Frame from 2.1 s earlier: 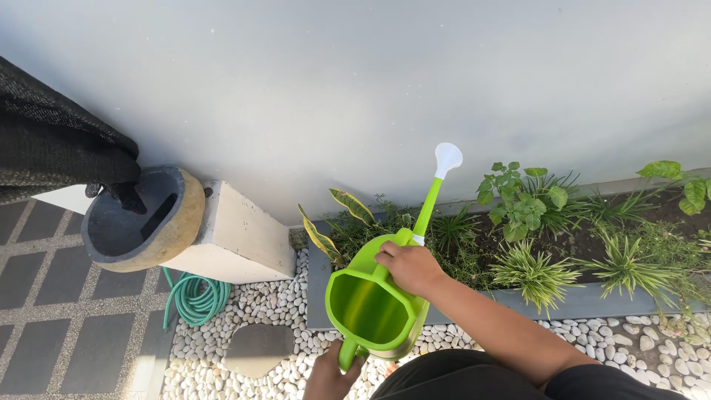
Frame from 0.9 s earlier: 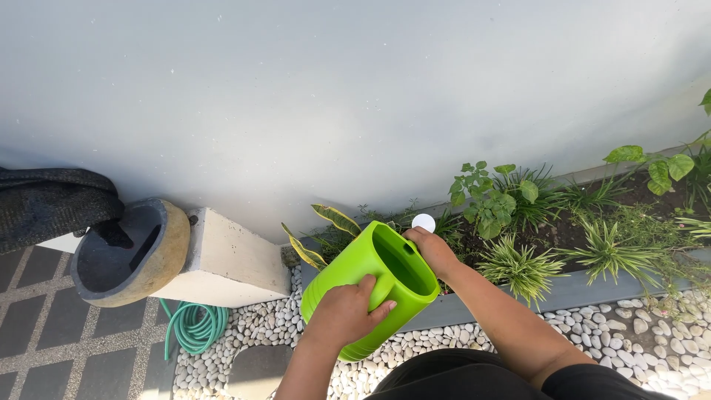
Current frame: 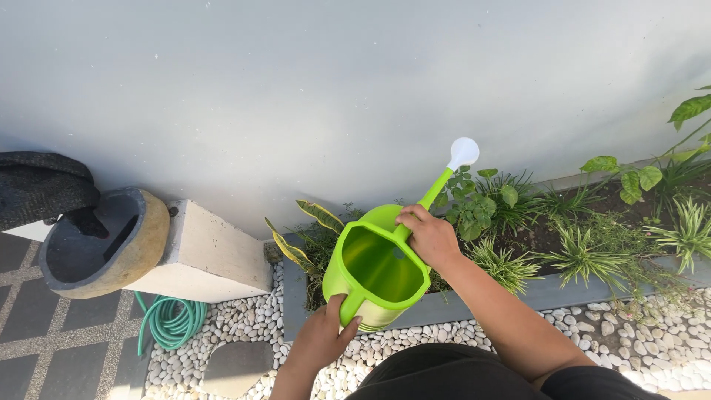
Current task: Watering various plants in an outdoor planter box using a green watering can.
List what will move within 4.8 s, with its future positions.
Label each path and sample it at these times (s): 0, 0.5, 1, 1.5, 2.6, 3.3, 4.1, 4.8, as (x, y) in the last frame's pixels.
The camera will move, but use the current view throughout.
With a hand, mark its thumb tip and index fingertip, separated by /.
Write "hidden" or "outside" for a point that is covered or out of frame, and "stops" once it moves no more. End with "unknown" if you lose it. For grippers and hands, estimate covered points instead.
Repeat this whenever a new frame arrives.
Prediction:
green watering can: (380, 264) (391, 257) (395, 249) (409, 260) (432, 281) (463, 259) (477, 226) (488, 242)
left hand: (358, 320)/(345, 303) (399, 284)/(384, 266) (401, 279)/(394, 262) (375, 316)/(363, 309) (443, 298)/(428, 280) (437, 308)/(424, 294) (524, 241)/(500, 227) (470, 284)/(454, 277)
right hand: (416, 233)/(399, 223) (440, 232)/(430, 218) (441, 226)/(437, 218) (445, 245)/(428, 231) (479, 285)/(474, 264) (491, 224)/(468, 211) (505, 195)/(504, 178) (526, 212)/(511, 190)

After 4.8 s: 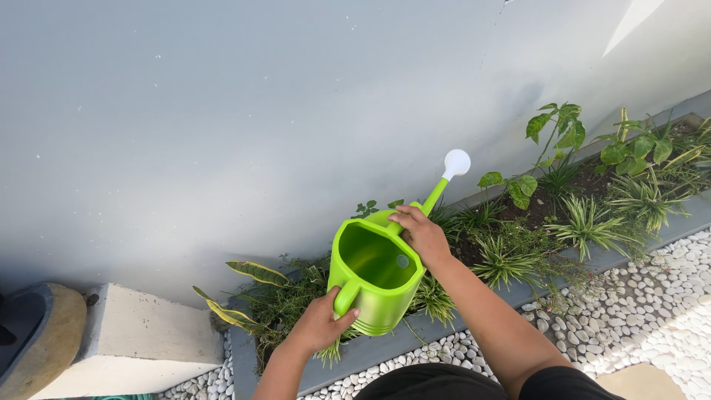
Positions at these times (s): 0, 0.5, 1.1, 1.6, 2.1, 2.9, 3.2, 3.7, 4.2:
green watering can: (375, 269) (400, 270) (413, 274) (423, 280) (412, 258) (415, 257) (412, 251) (410, 244) (401, 257)
left hand: (358, 312)/(347, 308) (380, 302)/(367, 281) (424, 274)/(413, 263) (409, 298)/(396, 278) (399, 309)/(388, 291) (416, 278)/(408, 259) (413, 275)/(406, 255) (419, 249)/(411, 235) (393, 271)/(382, 259)
right hand: (409, 235)/(391, 219) (446, 241)/(430, 224) (461, 256)/(463, 242) (466, 262)/(458, 244) (444, 225)/(426, 211) (447, 241)/(447, 220) (448, 238)/(449, 217) (450, 238)/(449, 220) (438, 241)/(436, 227)

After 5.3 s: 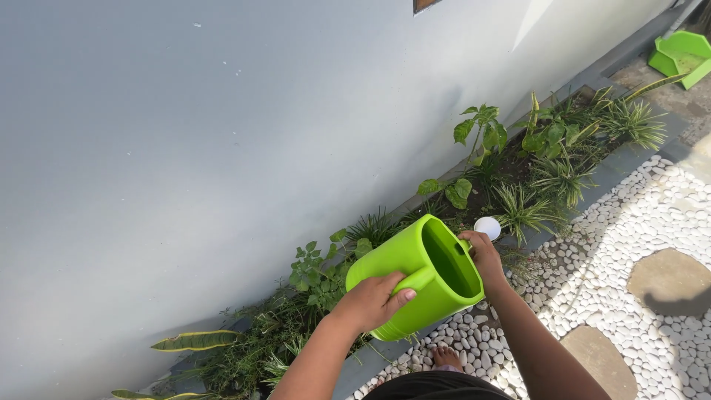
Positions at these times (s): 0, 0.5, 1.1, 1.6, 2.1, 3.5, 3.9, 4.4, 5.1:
green watering can: (416, 276) (422, 273) (409, 273) (378, 275) (375, 264) (316, 287) (332, 295) (354, 307) (374, 318)
left hand: (413, 292)/(404, 290) (451, 275)/(431, 279) (393, 335)/(384, 320) (375, 312)/(365, 303) (377, 289)/(369, 271) (321, 332)/(320, 308) (310, 362)/(310, 359) (350, 334)/(353, 324) (393, 351)/(386, 337)
right hand: (458, 257)/(456, 239) (465, 251)/(464, 238) (432, 246)/(418, 230) (404, 232)/(394, 214) (416, 228)/(408, 208) (362, 245)/(361, 249) (339, 271)/(347, 262) (398, 265)/(400, 268) (410, 278)/(411, 286)

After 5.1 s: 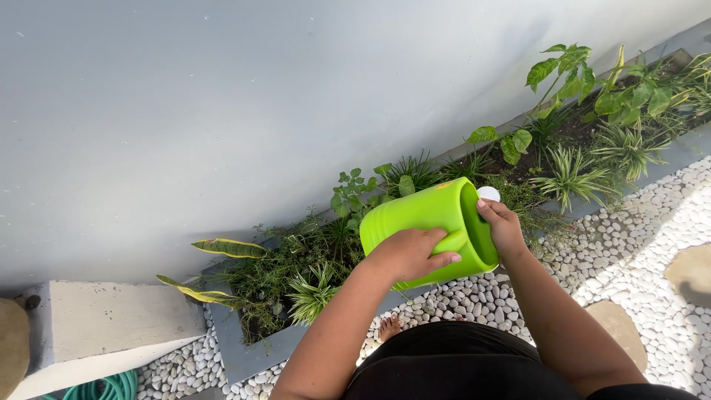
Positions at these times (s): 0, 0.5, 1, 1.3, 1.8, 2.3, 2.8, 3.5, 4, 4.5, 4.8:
green watering can: (429, 232) (388, 243) (339, 257) (346, 253) (365, 251) (339, 302) (338, 312) (347, 294) (358, 260) (418, 245) (439, 242)
left hand: (457, 256)/(443, 248) (383, 317)/(374, 311) (370, 280)/(347, 271) (387, 273)/(361, 262) (356, 314)/(345, 310) (331, 337)/(313, 325) (351, 307)/(332, 302) (359, 366)/(346, 356) (374, 299)/(350, 277) (472, 268)/(441, 253) (438, 296)/(417, 273)
right hand: (469, 202)/(466, 212) (380, 229)/(388, 218) (363, 201)/(369, 210) (372, 195)/(380, 208) (366, 228)/(368, 219) (348, 272)/(356, 258) (361, 270)/(358, 262) (344, 282)/(340, 268) (383, 220)/(380, 212) (451, 204)/(443, 201) (460, 217)/(454, 203)

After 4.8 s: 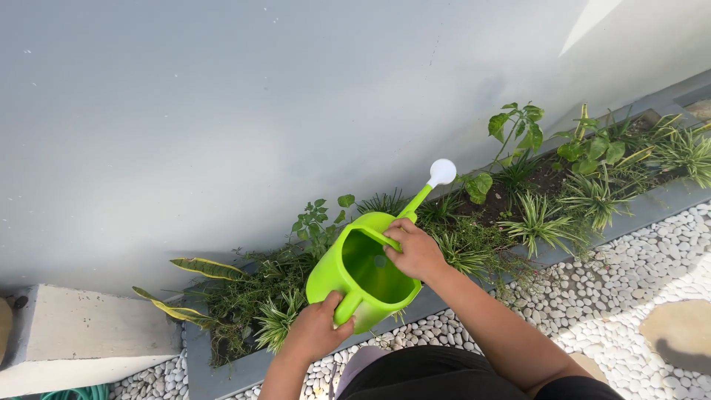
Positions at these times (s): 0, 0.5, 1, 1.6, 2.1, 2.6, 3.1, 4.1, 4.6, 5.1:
green watering can: (364, 270) (374, 275) (370, 266) (370, 246) (348, 235) (375, 226) (415, 231) (458, 186) (475, 196) (485, 202)
left hand: (353, 319)/(342, 298) (359, 298)/(351, 284) (386, 262)/(373, 253) (352, 305)/(350, 298) (340, 259)/(330, 254) (403, 232)/(382, 225) (402, 280)/(391, 267) (475, 223)/(453, 211) (447, 254)/(444, 246) (484, 205)/(466, 199)
right hand: (386, 249)/(385, 236) (399, 252)/(403, 241) (410, 241)/(409, 249) (362, 239)/(367, 228) (368, 207)/(373, 202) (406, 200)/(414, 207) (415, 214)/(424, 206) (485, 163)/(488, 160) (468, 181)/(479, 169) (511, 172)/(514, 181)

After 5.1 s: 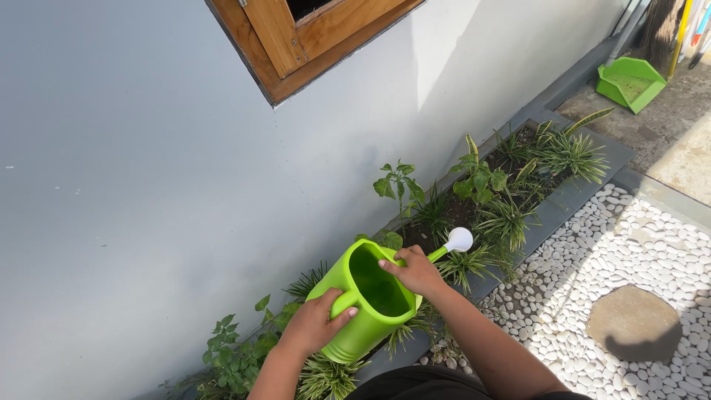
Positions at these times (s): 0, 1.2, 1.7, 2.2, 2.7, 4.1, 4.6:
green watering can: (363, 298) (372, 277) (372, 300) (375, 302) (380, 294) (432, 257) (408, 253)
left hand: (354, 310)/(344, 300) (379, 333)/(367, 319) (394, 314)/(375, 310) (378, 339)/(359, 335) (364, 362)/(359, 347) (421, 304)/(405, 298) (400, 322)/(394, 320)
right hand: (380, 260)/(395, 258) (373, 251)/(382, 240) (391, 252)/(399, 252) (382, 266)/(394, 262) (364, 285)/(382, 266) (437, 239)/(449, 234) (401, 247)/(412, 228)

